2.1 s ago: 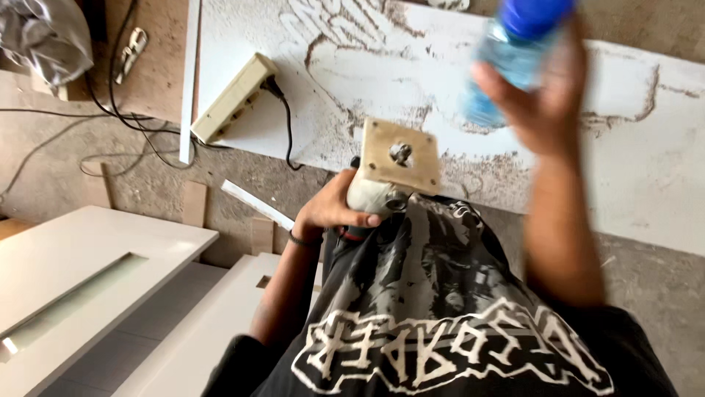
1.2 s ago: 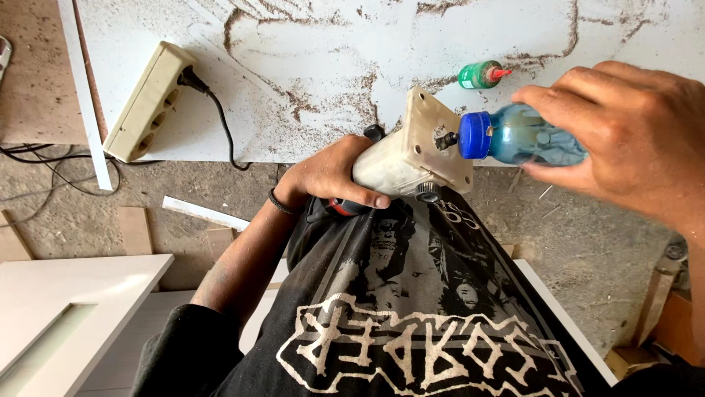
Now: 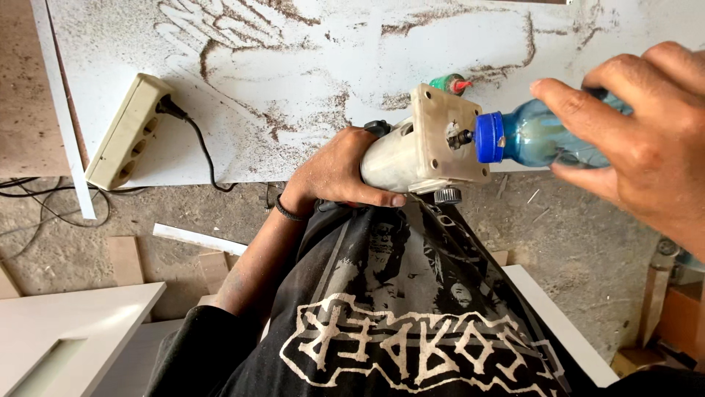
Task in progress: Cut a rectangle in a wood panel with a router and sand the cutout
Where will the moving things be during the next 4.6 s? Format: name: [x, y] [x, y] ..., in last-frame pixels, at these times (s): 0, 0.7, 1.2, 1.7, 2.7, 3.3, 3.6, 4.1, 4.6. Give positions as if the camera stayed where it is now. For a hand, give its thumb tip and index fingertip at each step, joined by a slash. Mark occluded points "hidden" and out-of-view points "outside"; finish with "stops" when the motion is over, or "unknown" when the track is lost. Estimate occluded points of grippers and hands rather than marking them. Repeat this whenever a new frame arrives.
trim router with square beige base: [416, 154] [427, 142] [422, 158] [420, 156] [397, 130] [389, 139] [384, 142] [392, 144] [401, 146]
clear blue plastic bottle with blue cap: [562, 135] [606, 105] [551, 110] stops
green oil bottle with red nozzle: [448, 84] [448, 84] [448, 84] [448, 84] [451, 90] [531, 137] [527, 136] [531, 138] [536, 147]
left hand: [401, 205]/[377, 169] [415, 198]/[384, 161] [410, 202]/[391, 160] [408, 206]/[382, 171] [394, 187]/[395, 152] [381, 191]/[376, 154] [377, 193]/[371, 152] [378, 195]/[354, 168] [381, 197]/[359, 168]
right hand: [559, 165]/[542, 84] [589, 108]/[653, 83] [612, 146]/[639, 138] [499, 156]/[494, 131] [435, 103]/[462, 82] [511, 173]/[511, 109] [499, 167]/[500, 101] [512, 177]/[501, 100] [520, 186]/[505, 109]

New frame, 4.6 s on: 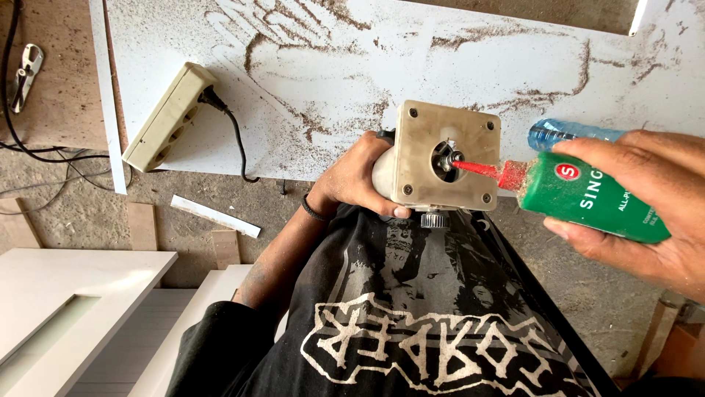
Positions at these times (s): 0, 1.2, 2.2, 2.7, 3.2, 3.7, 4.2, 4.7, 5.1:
trim router with square beige base: [434, 163] [424, 179] [451, 224] [453, 231] [447, 231] [443, 225] [442, 226] [413, 183] [337, 126]
green oil bottle with red nozzle: [584, 195] [480, 121] stops
left hand: [407, 212]/[387, 179] [387, 243]/[420, 209] [420, 270]/[409, 234] [419, 274]/[407, 240] [411, 275]/[401, 238] [407, 269]/[403, 239] [406, 269]/[406, 241] [392, 223]/[399, 162] [337, 157]/[319, 116]
right hand: [558, 229]/[554, 149] [524, 163]/[550, 151] [512, 237]/[530, 209] [516, 236]/[531, 218] [520, 243]/[523, 217] [516, 243]/[520, 210] [507, 237]/[517, 223] [553, 180]/[539, 202] [422, 158]/[418, 173]

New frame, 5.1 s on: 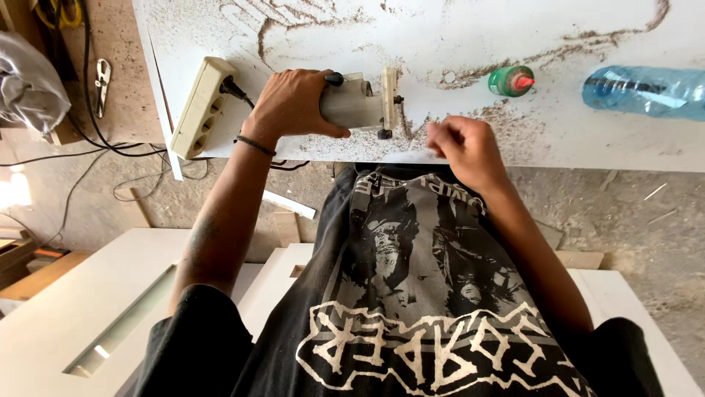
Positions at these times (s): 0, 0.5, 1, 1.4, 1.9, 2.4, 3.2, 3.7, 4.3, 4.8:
trim router with square beige base: [347, 103] [340, 101] [334, 103] [334, 103] [331, 103] [330, 104] stops
left hand: [348, 135]/[329, 94] [349, 136]/[332, 82] [385, 134]/[372, 94] [385, 123]/[371, 90] [381, 126]/[370, 92] stops
right hand: [436, 129]/[435, 146] [415, 117]/[412, 110] [407, 98]/[405, 105] [403, 97]/[405, 103] [399, 95]/[399, 104] [399, 98]/[401, 108] [403, 86]/[420, 112] [403, 106]/[416, 113] [406, 104]/[413, 108] [400, 111]/[415, 115]

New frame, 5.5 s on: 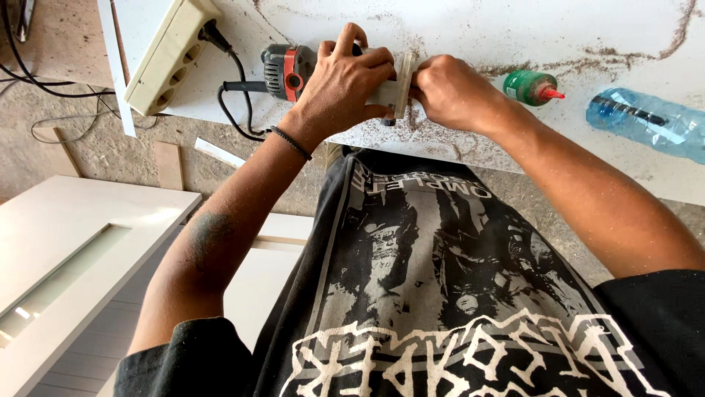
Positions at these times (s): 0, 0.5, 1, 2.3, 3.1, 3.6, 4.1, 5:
right hand: [412, 93]/[411, 94] [429, 98]/[441, 98] [404, 90]/[407, 94] [423, 86]/[417, 91] [403, 81]/[406, 98] [403, 77]/[409, 101] [403, 79]/[407, 101] [471, 118]/[465, 123]

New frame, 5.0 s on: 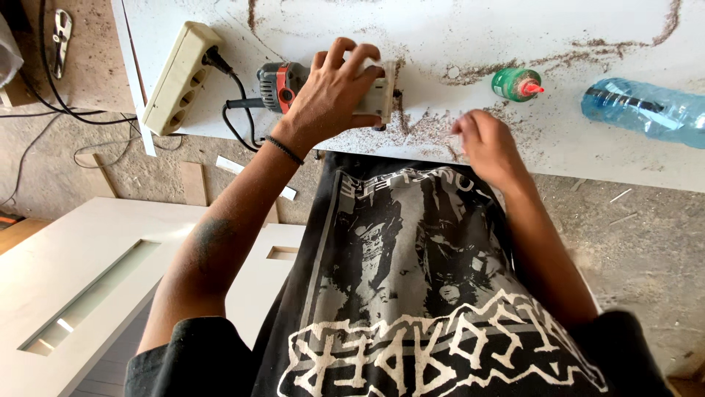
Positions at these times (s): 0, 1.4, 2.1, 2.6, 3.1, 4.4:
trim router with square beige base: [328, 92] [324, 123] [307, 153] [300, 155] [315, 146] [325, 217]
green oil bottle with red nozzle: [514, 84] [522, 203] [476, 222] [514, 194] [476, 71] [467, 76]
left hand: [380, 126]/[380, 74] [328, 194]/[312, 71] [298, 209]/[300, 107] [286, 215]/[298, 118] [296, 214]/[315, 95] [328, 242]/[341, 182]
right hand: [463, 121]/[459, 126] [481, 239]/[559, 145] [448, 257]/[506, 162] [493, 245]/[552, 135] [481, 76]/[490, 57] [291, 256]/[296, 233]

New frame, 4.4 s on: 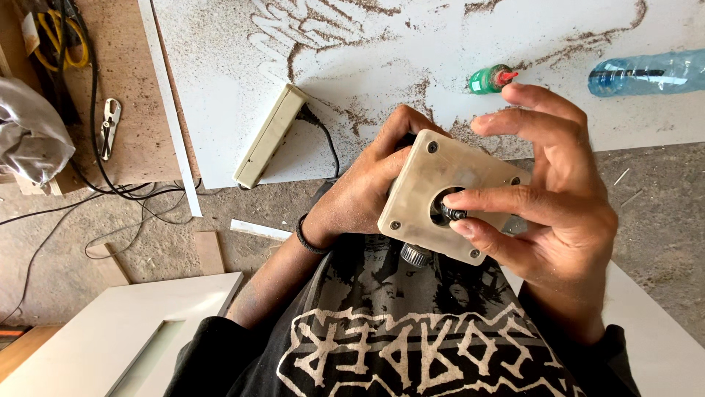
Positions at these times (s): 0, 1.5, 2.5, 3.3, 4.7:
trim router with square beige base: [441, 198] [453, 190] [452, 192] [428, 152] [211, 211]
green oil bottle with red nozzle: [490, 79] [490, 79] [490, 79] [490, 79] [207, 146]
left hand: [447, 221]/[450, 163] [455, 208]/[451, 164] [458, 208]/[453, 164] [436, 210]/[428, 134] [257, 232]/[208, 201]
right hand: [459, 213]/[450, 198] [466, 199]/[470, 187] [480, 199]/[459, 197] [536, 144]/[518, 147] [205, 156]/[209, 152]

